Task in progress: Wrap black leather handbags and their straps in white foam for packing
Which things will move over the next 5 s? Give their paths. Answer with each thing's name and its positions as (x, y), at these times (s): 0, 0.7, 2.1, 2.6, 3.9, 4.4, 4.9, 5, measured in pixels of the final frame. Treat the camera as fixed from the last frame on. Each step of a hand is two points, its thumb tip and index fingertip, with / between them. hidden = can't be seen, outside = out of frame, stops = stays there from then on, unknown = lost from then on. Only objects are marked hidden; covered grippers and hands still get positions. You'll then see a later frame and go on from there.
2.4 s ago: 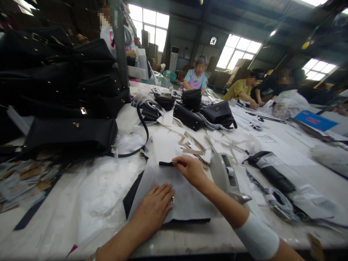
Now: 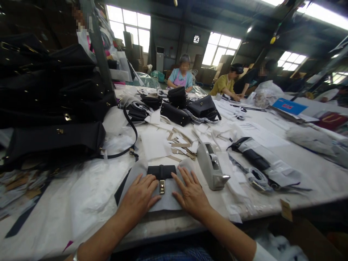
black leather handbag with gold clasp: (160, 186) (163, 175) (157, 186) (157, 186) (157, 181) (162, 184) (163, 174) (163, 173)
thin translucent foam sheet: (162, 188) (163, 176) (159, 189) (159, 189) (161, 185) (162, 185) (163, 174) (164, 174)
left hand: (158, 194)/(159, 185) (155, 183)/(156, 172) (158, 197)/(153, 194) (158, 196)/(154, 195) (159, 197)/(160, 189) (157, 196)/(158, 177) (152, 177)/(154, 168) (153, 177)/(155, 168)
right hand: (174, 192)/(172, 175) (175, 186)/(173, 165) (161, 189)/(163, 190) (162, 187)/(156, 186) (167, 160)/(161, 152) (169, 192)/(169, 169) (177, 175)/(173, 167) (176, 174)/(173, 166)

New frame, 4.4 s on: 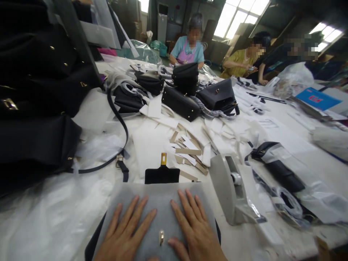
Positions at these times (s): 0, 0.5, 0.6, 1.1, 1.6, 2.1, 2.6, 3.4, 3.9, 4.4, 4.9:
black leather handbag with gold clasp: (161, 228) (163, 206) (163, 206) (164, 204) (163, 206) (162, 208) (161, 207) (161, 226) (160, 232) (159, 227) (160, 227)
thin translucent foam sheet: (162, 231) (164, 209) (165, 208) (166, 207) (164, 211) (163, 212) (161, 210) (162, 232) (162, 236) (162, 231) (161, 229)
left hand: (153, 248)/(156, 215) (147, 213)/(151, 195) (148, 213)/(151, 194) (151, 208)/(148, 192) unknown
right hand: (171, 238)/(172, 203) (184, 208)/(178, 193) (183, 208)/(178, 192) (182, 206)/(180, 192) (180, 197)/(178, 198) (176, 193)/(173, 192) (177, 192)/(171, 195) (172, 232)/(169, 197) (174, 246)/(168, 217) (175, 233)/(168, 207) (172, 239)/(168, 204)

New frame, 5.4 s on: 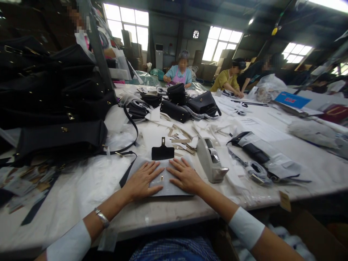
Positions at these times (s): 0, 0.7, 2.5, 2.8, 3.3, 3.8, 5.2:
black leather handbag with gold clasp: (161, 176) (161, 176) (163, 159) (162, 163) (162, 163) (162, 169) (160, 176)
thin translucent foam sheet: (162, 178) (162, 177) (163, 160) (163, 164) (162, 164) (163, 170) (162, 177)
left hand: (160, 188)/(164, 169) (160, 188)/(164, 169) (154, 156)/(156, 157) (155, 159)/(154, 159) (153, 157)/(156, 163) (160, 181)/(159, 165) (162, 186)/(163, 168)
right hand: (170, 181)/(166, 169) (168, 168)/(168, 161) (172, 154)/(172, 157) (171, 158)/(169, 156) (170, 157)/(168, 159) (168, 174)/(168, 163) (163, 142)/(162, 138)

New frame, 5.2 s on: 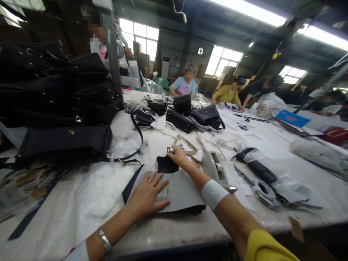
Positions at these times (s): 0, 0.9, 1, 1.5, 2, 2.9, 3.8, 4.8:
left hand: (168, 202)/(169, 181) (168, 203)/(164, 187) (167, 203)/(166, 191) (166, 203)/(169, 199) (166, 203)/(168, 200) (158, 194)/(160, 177) (165, 197)/(172, 184) (166, 197)/(171, 184)
right hand: (169, 153)/(169, 148) (171, 193)/(167, 192) (170, 192)/(167, 191) (168, 190)/(166, 193) (169, 191)/(169, 188) (179, 188)/(177, 175) (179, 190)/(177, 175) (186, 164)/(176, 158)

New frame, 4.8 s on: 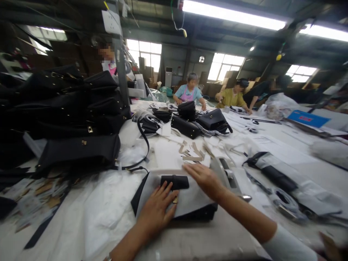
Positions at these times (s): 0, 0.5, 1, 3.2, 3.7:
black leather handbag with gold clasp: (174, 196) (174, 200) (174, 198) (180, 209) (180, 209)
thin translucent foam sheet: (175, 197) (174, 201) (174, 200) (180, 207) (180, 207)
flat white foam strip: (179, 172) (174, 193) (176, 198) (183, 208) (179, 203)
left hand: (175, 208)/(180, 193) (175, 209)/(172, 201) (176, 221)/(174, 220) (184, 229)/(184, 205) (180, 219)/(184, 201)
right hand: (194, 172)/(183, 166) (190, 208)/(178, 198) (191, 213)/(177, 205) (189, 223)/(187, 208) (192, 219)/(185, 202)

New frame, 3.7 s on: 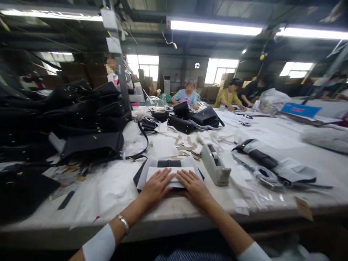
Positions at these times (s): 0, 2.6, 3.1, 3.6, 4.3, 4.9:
black leather handbag with gold clasp: (169, 176) (169, 176) (169, 176) (169, 176) (172, 183) (169, 180)
flat white foam strip: (170, 176) hidden (174, 182) (174, 179) (178, 177) (175, 180)
white foam tube: hidden hidden outside outside (171, 193) hidden
right hand: (182, 188)/(175, 175) outside outside outside (203, 197)/(195, 192) (194, 193)/(185, 183)

